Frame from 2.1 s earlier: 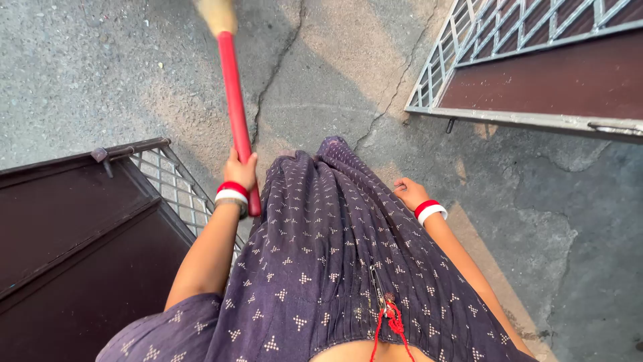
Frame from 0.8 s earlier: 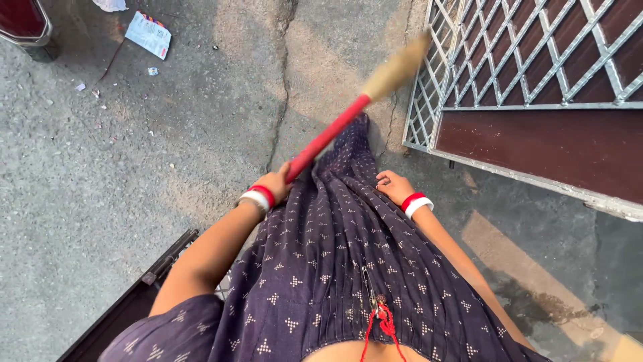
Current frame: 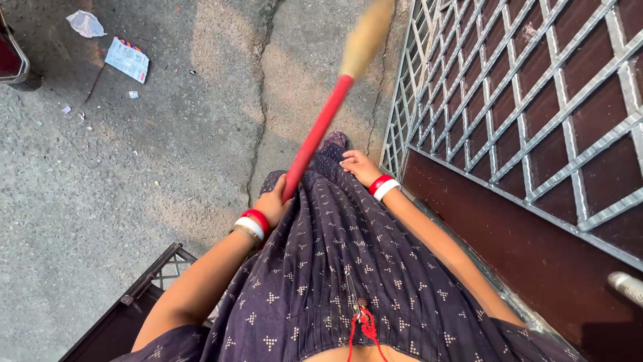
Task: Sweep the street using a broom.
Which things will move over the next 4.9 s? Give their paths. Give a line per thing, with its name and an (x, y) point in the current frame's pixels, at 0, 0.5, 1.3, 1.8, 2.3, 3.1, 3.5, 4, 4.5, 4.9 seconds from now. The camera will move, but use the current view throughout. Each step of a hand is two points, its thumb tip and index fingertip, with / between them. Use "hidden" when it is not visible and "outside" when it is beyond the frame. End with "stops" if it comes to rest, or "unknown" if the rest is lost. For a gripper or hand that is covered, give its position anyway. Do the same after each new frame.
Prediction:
grass broom with red handle: (337, 97) (288, 91) (245, 45) outside outside (305, 63) outside outside outside outside
left hand: (292, 198)/(280, 171) (289, 183)/(272, 163) (256, 131)/(242, 118) (308, 85)/(299, 51) (273, 66)/(263, 52) (249, 140)/(247, 130) (244, 129)/(241, 119) (261, 73)/(257, 67) (280, 32)/(277, 28) outside
right hand: (343, 163)/(343, 155) (370, 151)/(368, 146) (337, 118)/(338, 115) (319, 52)/(320, 58) (398, 79)/(394, 52) (370, 138)/(374, 114) (364, 109)/(362, 69) (375, 39)/(389, 16) outside outside

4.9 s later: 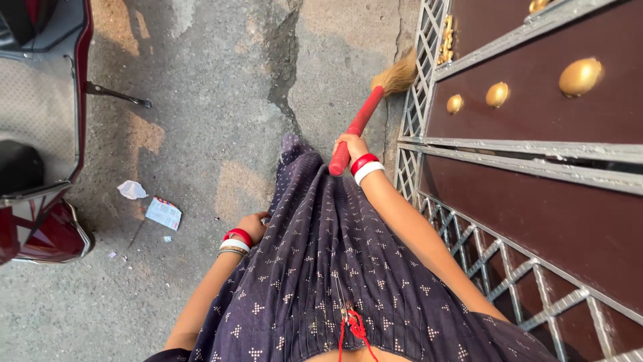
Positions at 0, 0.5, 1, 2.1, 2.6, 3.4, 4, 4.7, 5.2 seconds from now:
grass broom with red handle: (369, 107) (338, 71) (337, 33) outside outside outside outside outside (179, 45)
left hand: (270, 224)/(271, 216) (238, 157)/(238, 152) (289, 92)/(287, 94) outside outside outside outside (226, 40)/(219, 37) (257, 46)/(256, 65)
right hand: (339, 139)/(340, 139) (318, 137)/(330, 127) (284, 93)/(301, 85) (370, 32)/(363, 33) (358, 3)/(352, 6) outside outside outside outside

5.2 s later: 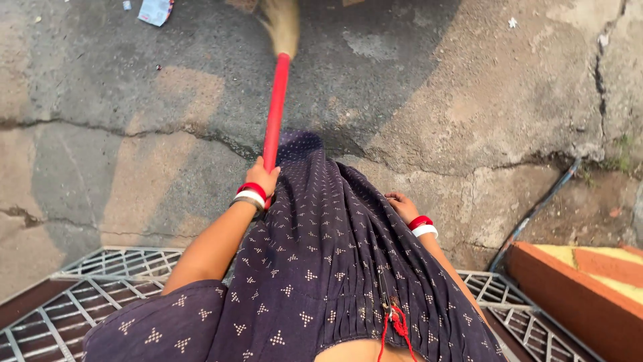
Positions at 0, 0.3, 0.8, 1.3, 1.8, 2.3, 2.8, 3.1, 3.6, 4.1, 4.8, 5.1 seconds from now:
grass broom with red handle: (278, 93) (316, 158) (178, 112) (198, 73) (151, 41) (139, 8) (82, 39) outside (90, 123) outside outside outside
left hand: (279, 168)/(267, 164) (263, 186)/(258, 193) (168, 181)/(158, 170) (192, 159)/(181, 144) (126, 100)/(129, 94) (151, 106)/(139, 98) (60, 105)/(62, 100) (58, 69)/(52, 71) (40, 181)/(43, 165) (9, 104)/outside outside outside
right hand: (388, 198)/(385, 195) (363, 174)/(362, 172) (306, 162)/(310, 159) (273, 138)/(276, 133) (274, 74)/(275, 74) (211, 38)/(212, 38) (206, 73)/(211, 72) (192, 94)/(199, 92) (154, 88)/(163, 86) (169, 93)/(177, 92) (154, 77)/(162, 75) (164, 65)/(173, 64)

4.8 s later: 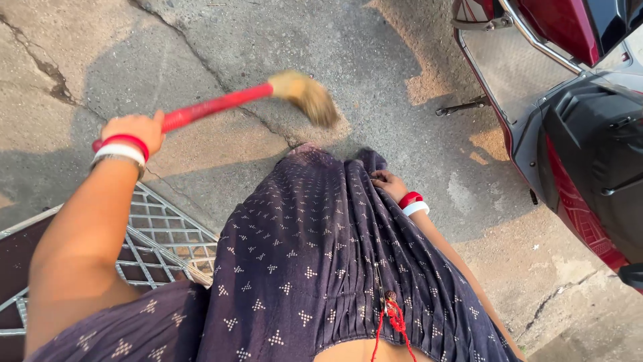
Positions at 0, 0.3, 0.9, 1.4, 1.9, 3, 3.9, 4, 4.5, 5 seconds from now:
grass broom with red handle: (236, 99) outside (272, 106) (328, 90) (362, 6) outside outside outside (278, 70) outside
left hand: (164, 135)/(156, 120) (231, 84)/(217, 66) (300, 229)/(300, 236) (359, 138)/(359, 141) (356, 132)/(342, 118) (286, 120)/(266, 96) (290, 67)/(278, 47) (289, 84)/(271, 56) (319, 130)/(315, 129) (362, 39)/(354, 28)
right hand: (374, 180)/(373, 173) (383, 170)/(383, 165) (413, 111)/(409, 110) (418, 104)/(415, 103) (440, 102)/(438, 100) (391, 94)/(388, 89) (393, 78)/(389, 77) (399, 66)/(396, 63) (413, 33)/(408, 30) (436, 29)/(432, 25)

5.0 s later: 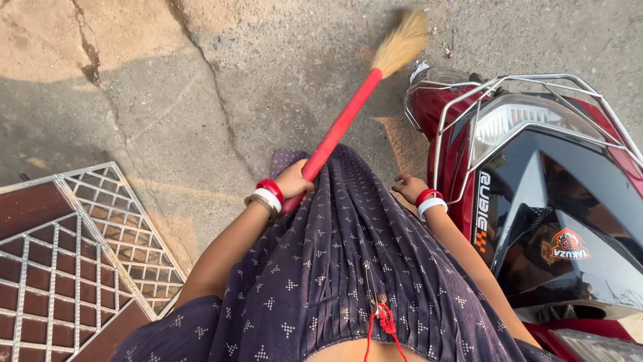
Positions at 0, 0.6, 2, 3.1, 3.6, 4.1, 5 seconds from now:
grass broom with red handle: (358, 103) (268, 71) outside outside outside outside outside
flat printed paper packet: (323, 88) (323, 88) outside hidden hidden hidden hidden
left hand: (311, 189)/(314, 172) (277, 142)/(273, 142) (348, 27)/(343, 19) outside outside outside outside
right hand: (393, 188)/(395, 181) (385, 165)/(389, 158) (407, 50)/(409, 48) outside outside outside outside

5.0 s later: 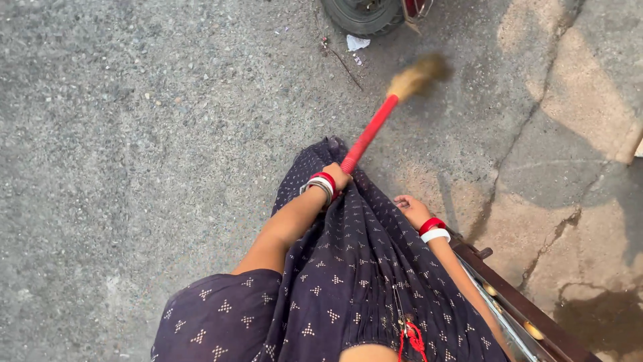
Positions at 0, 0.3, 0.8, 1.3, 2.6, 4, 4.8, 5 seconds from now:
grass broom with red handle: (382, 115) (335, 119) (389, 179) (329, 131) (252, 142) outside (322, 125) (320, 163)
left hand: (351, 177)/(339, 174) (335, 182)/(329, 181) (354, 230)/(351, 225) (322, 210)/(314, 204) (190, 201)/(188, 180) (185, 63)/(173, 57) (171, 146)/(178, 132) (156, 160)/(159, 143)
right hand: (394, 207)/(394, 199) (401, 221)/(399, 212) (402, 216)/(400, 207) (415, 234)/(415, 228) (344, 168)/(346, 163) (328, 101)/(328, 99) (296, 201)/(308, 184) (289, 227)/(299, 217)

